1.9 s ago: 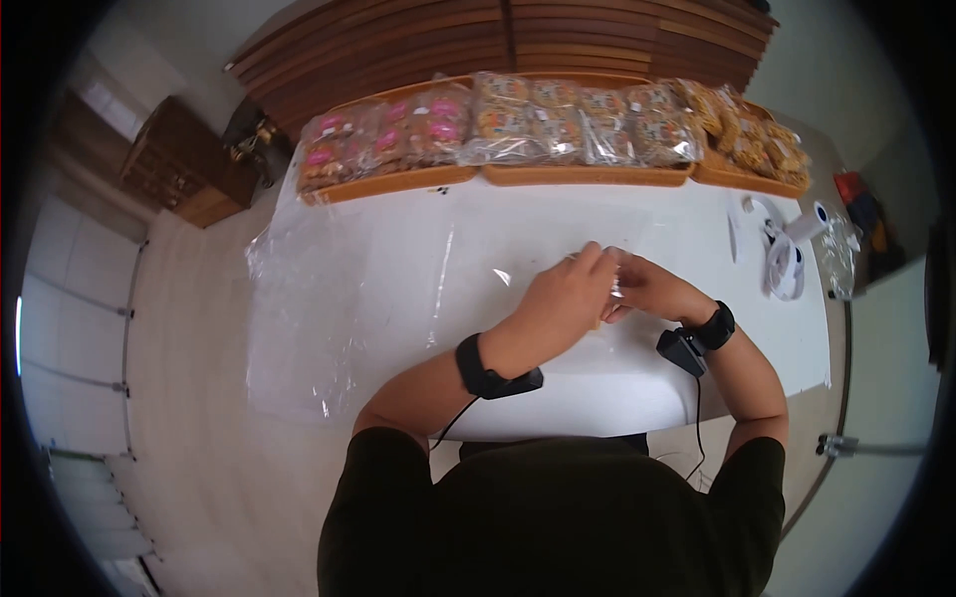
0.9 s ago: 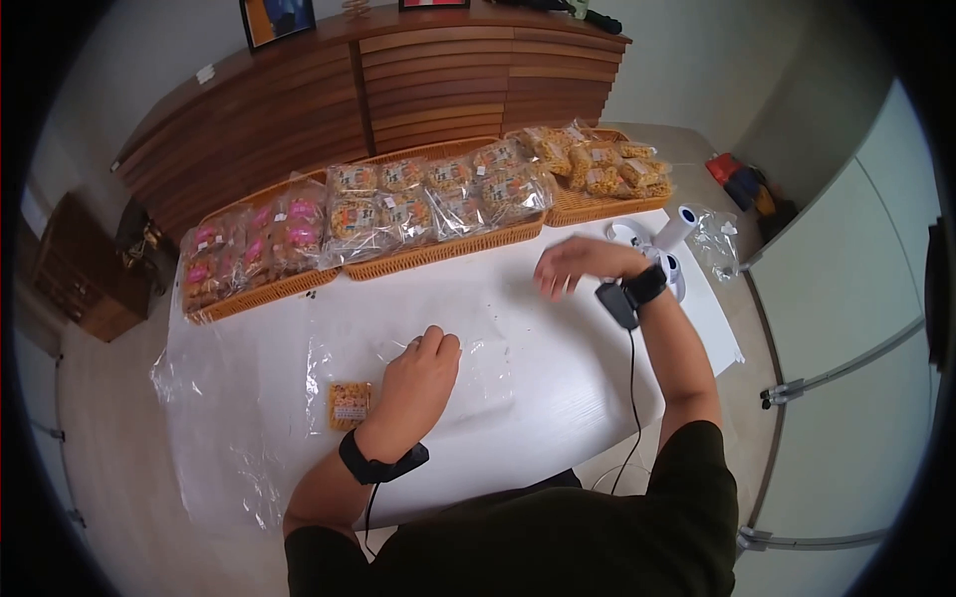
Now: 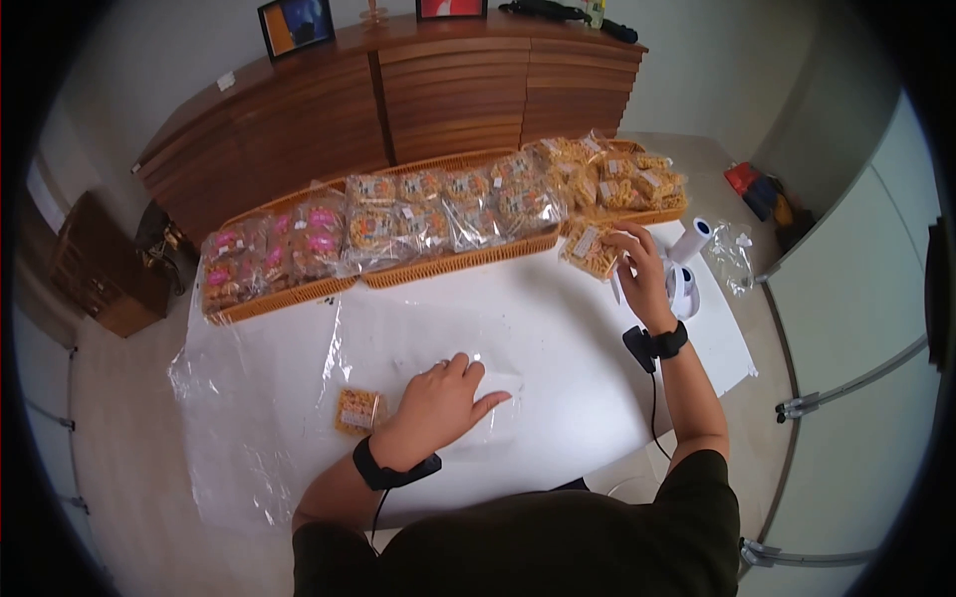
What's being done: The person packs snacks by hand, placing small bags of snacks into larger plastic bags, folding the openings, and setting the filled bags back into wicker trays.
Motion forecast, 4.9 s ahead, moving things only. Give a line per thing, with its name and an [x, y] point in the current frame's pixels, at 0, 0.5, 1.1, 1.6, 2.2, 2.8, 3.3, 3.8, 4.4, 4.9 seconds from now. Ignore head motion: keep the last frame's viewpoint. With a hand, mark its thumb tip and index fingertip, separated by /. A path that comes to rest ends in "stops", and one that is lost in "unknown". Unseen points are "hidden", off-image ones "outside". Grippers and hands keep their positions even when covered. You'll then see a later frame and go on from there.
large clear plastic bag: [426, 366] [414, 381] [405, 388] [393, 373] [412, 385] [423, 372] [420, 379] [426, 376] [421, 384] [423, 376]
small yellow snack packet: [592, 249] [519, 369] [527, 411] [440, 372] [405, 371] [404, 342] [366, 349] stops
small yellow snack packet: hidden hidden hidden hidden hidden hidden hidden hidden [589, 186] [602, 205]
left hand: [495, 394]/[473, 384] [462, 393]/[462, 383] [465, 404]/[471, 363] [466, 398]/[470, 353] [377, 362]/[352, 316] [373, 411]/[332, 333] [354, 394]/[325, 337] [360, 410]/[335, 342] unknown
right hand: [623, 260]/[606, 238] [555, 386]/[533, 363] [557, 421]/[538, 398] [484, 414]/[456, 382] [449, 408]/[416, 391] [445, 382]/[420, 362] [420, 405]/[386, 383] [422, 423]/[377, 424] [584, 210]/[590, 182] [625, 231]/[621, 198]

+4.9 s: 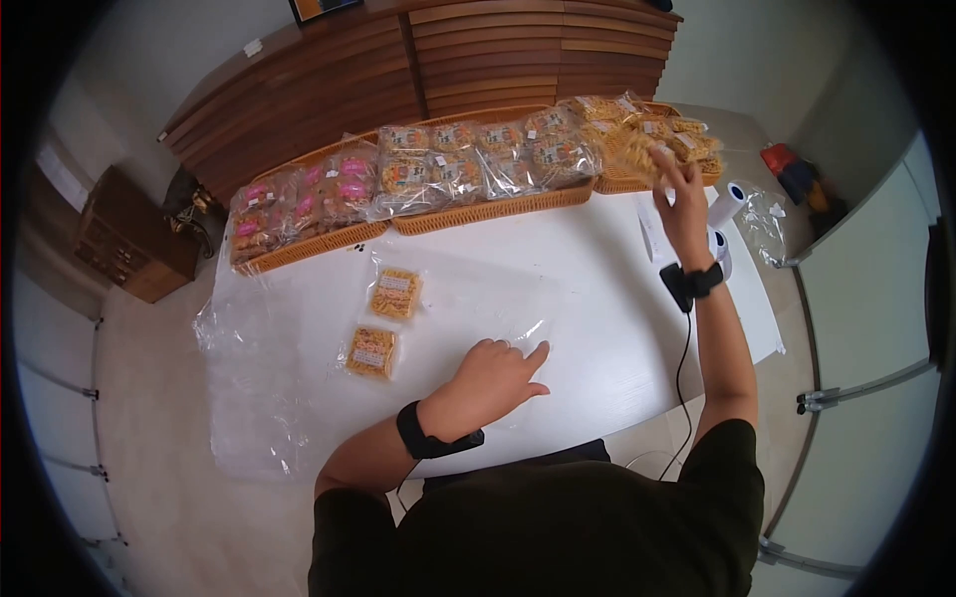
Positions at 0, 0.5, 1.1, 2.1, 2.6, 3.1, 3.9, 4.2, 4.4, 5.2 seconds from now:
large clear plastic bag: [451, 325] [446, 337] [439, 322] [410, 343] [427, 338] [448, 344] [452, 349] [440, 349] [435, 351] [422, 343]
small yellow snack packet: [636, 154] [578, 315] [426, 350] [369, 362] [361, 358] [372, 356] stops
small yellow snack packet: hidden hidden hidden hidden hidden hidden [648, 138] [646, 215] [594, 377] [435, 296]
left hand: [540, 392]/[538, 353] [521, 374]/[508, 368] [502, 383]/[510, 366] [467, 357]/[459, 329] [348, 309]/[360, 318] [375, 338]/[358, 297] [491, 355]/[491, 302] [543, 388]/[561, 353] [521, 361]/[544, 328] [527, 388]/[540, 358]
right hand: [659, 185]/[655, 150] [622, 319]/[598, 302] [472, 367]/[454, 348] [412, 357]/[414, 358] [383, 339]/[372, 335] [496, 351]/[472, 330] [635, 152]/[665, 144] [654, 227]/[657, 223] [607, 369]/[599, 356] [442, 324]/[437, 303]

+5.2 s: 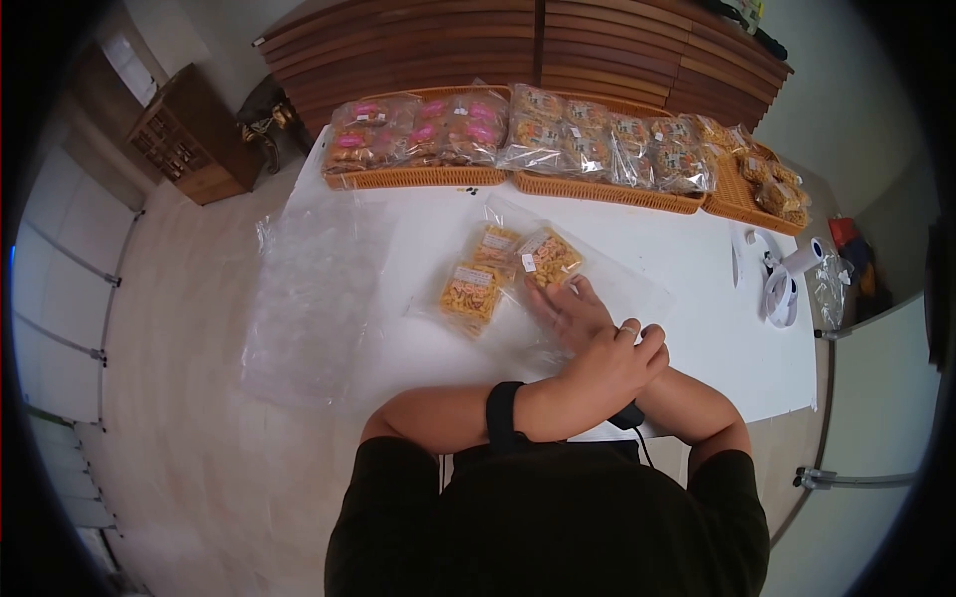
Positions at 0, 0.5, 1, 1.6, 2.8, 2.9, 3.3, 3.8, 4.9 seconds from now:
small yellow snack packet: [471, 293] [467, 297] [468, 308] [470, 307] [451, 291] [449, 286] [442, 277] stops
small yellow snack packet: [548, 258] [533, 254] [540, 260] [516, 257] [489, 241] stops
small yellow snack packet: hidden hidden hidden hidden hidden hidden hidden [717, 145] [733, 235]
left hand: [629, 368]/[652, 341] [484, 246]/[464, 204] [487, 305]/[476, 223] [490, 307]/[488, 221] [481, 281]/[486, 207] [478, 277]/[482, 204] [481, 269]/[473, 198] [487, 262]/[488, 201] [521, 281]/[539, 225]
right hand: [554, 286]/[550, 265] [553, 270]/[542, 274] [564, 271]/[551, 274] [540, 273]/[536, 245] [613, 339]/[589, 325] [684, 291]/[663, 286] [726, 145]/[729, 155] [709, 131]/[715, 151] [753, 225]/[750, 219]

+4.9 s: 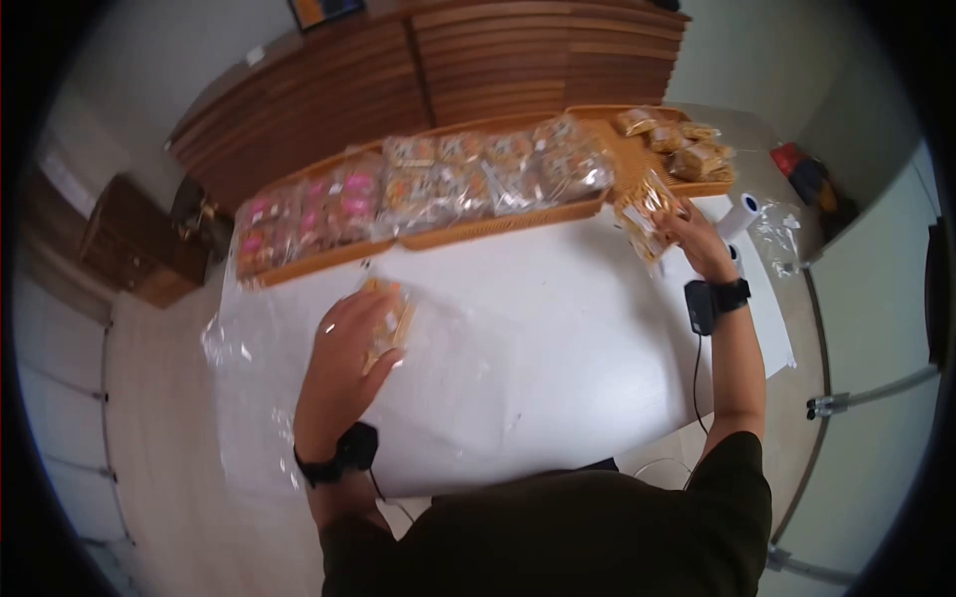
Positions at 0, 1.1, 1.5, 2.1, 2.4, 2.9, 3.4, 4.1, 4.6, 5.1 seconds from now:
large clear plastic bag: [436, 366] [416, 368] [405, 368] [404, 369] [417, 373] [412, 366] [404, 370] [398, 365] [407, 361] [424, 367]
small yellow snack packet: [642, 227] [531, 422] [472, 404] [406, 381] [399, 385] stops
small yellow snack packet: [659, 200] [618, 295] [618, 295] [618, 295] [618, 295] [624, 283] [519, 447] [431, 344] stops
left hand: [391, 368]/[387, 313] [463, 391]/[464, 372] [474, 391]/[470, 378] [480, 415]/[484, 374] [476, 420]/[491, 378] [464, 401]/[478, 364] [473, 407]/[482, 364] [483, 408]/[487, 372] [485, 409]/[493, 373] [472, 407]/[504, 372]
right hand: [658, 211]/[657, 203] [540, 419]/[540, 392] [485, 406]/[481, 371] [440, 402]/[425, 374] [457, 422]/[438, 384] [614, 310]/[640, 279] [537, 476]/[514, 412] [464, 391]/[477, 342] [459, 396]/[455, 350] [640, 196]/[649, 180]

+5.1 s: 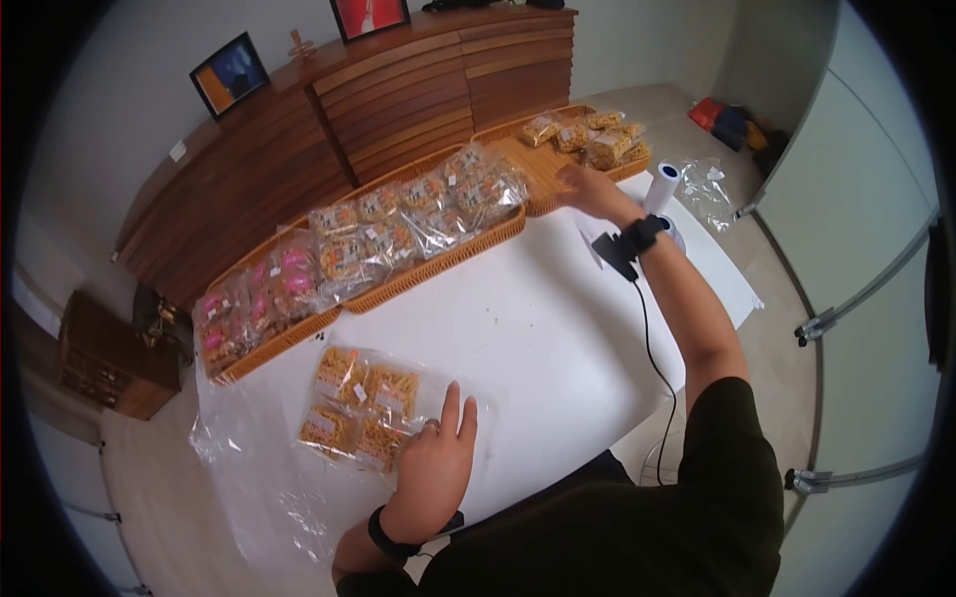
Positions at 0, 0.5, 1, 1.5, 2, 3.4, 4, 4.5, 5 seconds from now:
small yellow snack packet: [609, 148] [607, 144] [540, 306] [540, 351] [435, 429] [390, 449] [381, 445] stops
small yellow snack packet: hidden hidden hidden hidden hidden [594, 164] [612, 146] [579, 143] [464, 437]
left hand: [447, 444]/[465, 404] [447, 440]/[467, 402] [447, 446]/[460, 411] [445, 449]/[445, 416] [457, 454]/[446, 428] [410, 420]/[389, 371] [406, 416]/[391, 373] [479, 457]/[462, 395] [452, 442]/[452, 421]
right hand: [554, 201]/[561, 182] [590, 156]/[611, 131] [558, 326]/[555, 279] [551, 366]/[566, 327] [473, 446]/[465, 414] [508, 416]/[480, 399] [579, 155]/[613, 141] [581, 155]/[596, 134] [492, 444]/[481, 417]

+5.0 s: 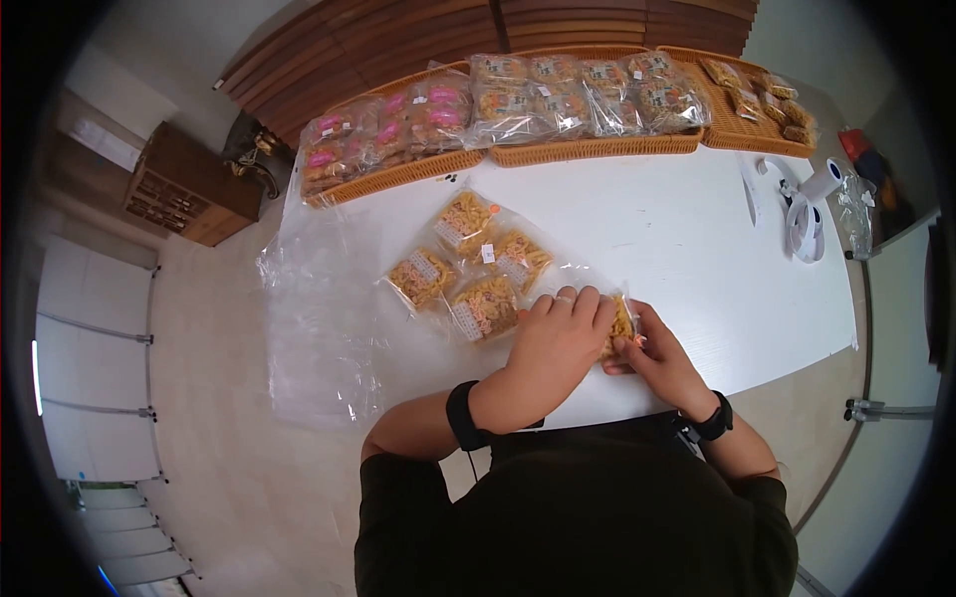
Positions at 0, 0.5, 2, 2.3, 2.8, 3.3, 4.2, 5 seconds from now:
large clear plastic bag: [500, 284] [498, 284] [494, 283] [507, 285] [509, 290] [530, 286] [541, 277] [590, 267]
small yellow snack packet: [420, 278] [420, 278] [420, 278] [420, 278] [420, 278] [454, 245] [478, 220] [478, 220]
small yellow snack packet: [466, 221] [466, 221] [466, 221] [466, 221] [466, 221] [517, 202] [543, 191] [543, 191]
small yellow snack packet: [617, 327] [536, 300] [491, 257] [514, 257] [519, 257] [560, 264] [570, 244] [570, 244]
left hand: [581, 332]/[593, 307] [592, 325]/[593, 307] [578, 305]/[585, 273] [517, 267]/[509, 223] [531, 285]/[510, 219] [555, 300]/[562, 221] [501, 347]/[543, 320] [524, 324]/[527, 319]
right hand: [615, 349]/[610, 317] [570, 338]/[562, 309] [511, 310]/[495, 281] [526, 325]/[511, 285] [613, 238]/[621, 243] [641, 314]/[645, 314] [637, 287]/[628, 284] [682, 311]/[680, 304]

